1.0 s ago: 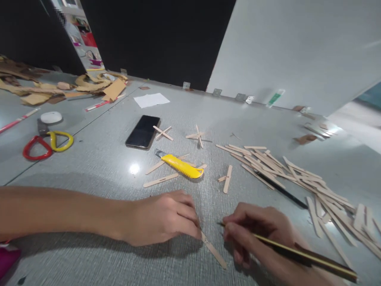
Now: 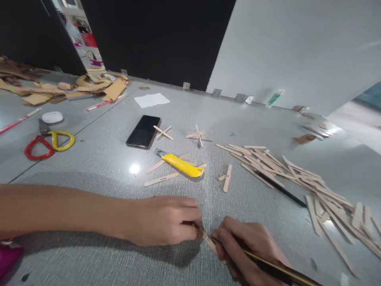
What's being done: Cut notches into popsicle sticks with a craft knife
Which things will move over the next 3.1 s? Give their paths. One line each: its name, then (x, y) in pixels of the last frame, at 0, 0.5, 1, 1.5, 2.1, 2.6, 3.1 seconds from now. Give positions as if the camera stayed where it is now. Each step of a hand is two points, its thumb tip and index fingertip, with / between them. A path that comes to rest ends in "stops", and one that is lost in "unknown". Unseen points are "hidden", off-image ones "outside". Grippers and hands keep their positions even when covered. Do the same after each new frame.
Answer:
slim yellow and black craft knife: (268, 264) (265, 265) (264, 273) (266, 275) (267, 276) (258, 274) (259, 277)
left hand: (194, 233)/(195, 236) (194, 238)/(196, 236) (197, 234)/(184, 238) (195, 236)/(182, 239) (192, 237)/(181, 237) (196, 234)/(186, 236) (190, 235)/(182, 235)
right hand: (213, 226)/(227, 261) (209, 226)/(230, 254) (221, 246)/(213, 252) (216, 248)/(206, 242) (218, 236)/(223, 258) (217, 241)/(225, 263) (218, 245)/(225, 269)

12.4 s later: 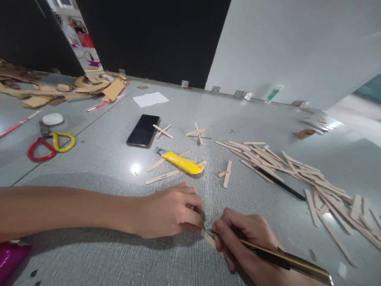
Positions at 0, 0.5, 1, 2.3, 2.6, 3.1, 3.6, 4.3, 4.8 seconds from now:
slim yellow and black craft knife: (271, 255) (265, 260) (266, 270) (259, 266) (264, 244) (243, 214) (250, 236) (247, 263) (253, 258)
wooden popsicle stick: (207, 236) (206, 234) (206, 235) (210, 229) (210, 231) (206, 209) (195, 232) (202, 225) (203, 228)
left hand: (204, 232)/(200, 231) (204, 231)/(199, 232) (202, 228)/(199, 236) (208, 233)/(202, 235) (206, 234)/(203, 237) (206, 224)/(202, 231) (196, 231)/(211, 213) (204, 256)/(211, 218) (205, 257)/(216, 233)
right hand: (211, 219)/(223, 252) (211, 222)/(220, 253) (206, 226)/(228, 250) (213, 216)/(220, 255) (210, 209)/(219, 250) (204, 197)/(217, 229) (202, 221)/(211, 237) (209, 228)/(212, 252) (208, 225)/(216, 250)

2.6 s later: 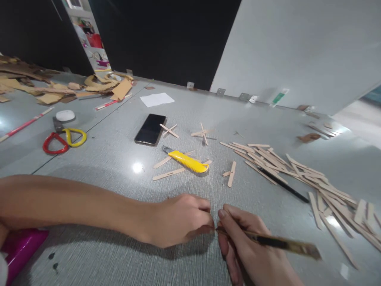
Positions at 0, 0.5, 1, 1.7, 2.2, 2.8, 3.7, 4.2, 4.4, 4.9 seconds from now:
slim yellow and black craft knife: (268, 241) (248, 212) (254, 233) (252, 257) (257, 253) (259, 233) (264, 243) (264, 241) (264, 245) (275, 251)
wooden popsicle stick: (214, 228) (211, 207) (200, 228) (208, 221) (207, 224) (204, 225) stops
left hand: (211, 230)/(207, 234) (210, 221)/(206, 227) (200, 226)/(215, 211) (209, 250)/(216, 216) (209, 251)/(220, 229) (209, 250)/(223, 229) (208, 253)/(222, 227) (210, 253)/(225, 221) (211, 254)/(224, 222) (204, 250)/(227, 224)
right hand: (214, 206)/(223, 246) (209, 195)/(221, 226) (206, 218)/(215, 233) (215, 223)/(216, 246) (213, 221)/(220, 246) (218, 215)/(217, 234) (214, 210)/(218, 242) (214, 205)/(219, 240) (212, 208)/(219, 242) (260, 219)/(240, 220)

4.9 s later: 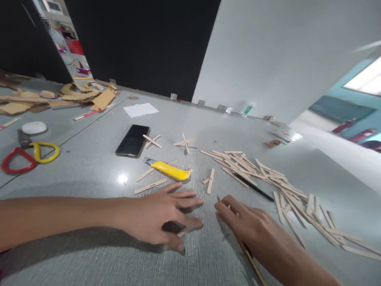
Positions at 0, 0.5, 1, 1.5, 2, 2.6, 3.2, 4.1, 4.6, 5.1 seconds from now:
slim yellow and black craft knife: (244, 248) (241, 238) (241, 238) (241, 238) (241, 238) (241, 238) (241, 238) (241, 238) (241, 238) hidden
wide yellow utility knife: (168, 170) (168, 170) (225, 161) (231, 204) (220, 201) (214, 217) (208, 227) (213, 224) (216, 223) (208, 218)
wooden popsicle stick: (182, 233) (188, 227) (188, 224) (185, 226) (185, 226) (185, 226) (189, 229) (190, 230) (189, 230) (182, 227)
left hand: (184, 259)/(205, 229) (188, 236)/(189, 233) (187, 224)/(187, 227) (184, 196)/(187, 200) (199, 220)/(191, 225) (194, 211)/(187, 209) (183, 222)/(182, 229) (183, 224)/(182, 228) (182, 225)/(181, 227) (186, 216)/(182, 214)
right hand: (234, 219)/(218, 224) (206, 178)/(195, 176) (247, 167)/(235, 172) (245, 191)/(244, 207) (223, 200)/(225, 197) (213, 224)/(201, 219) (215, 225)/(192, 224) unknown

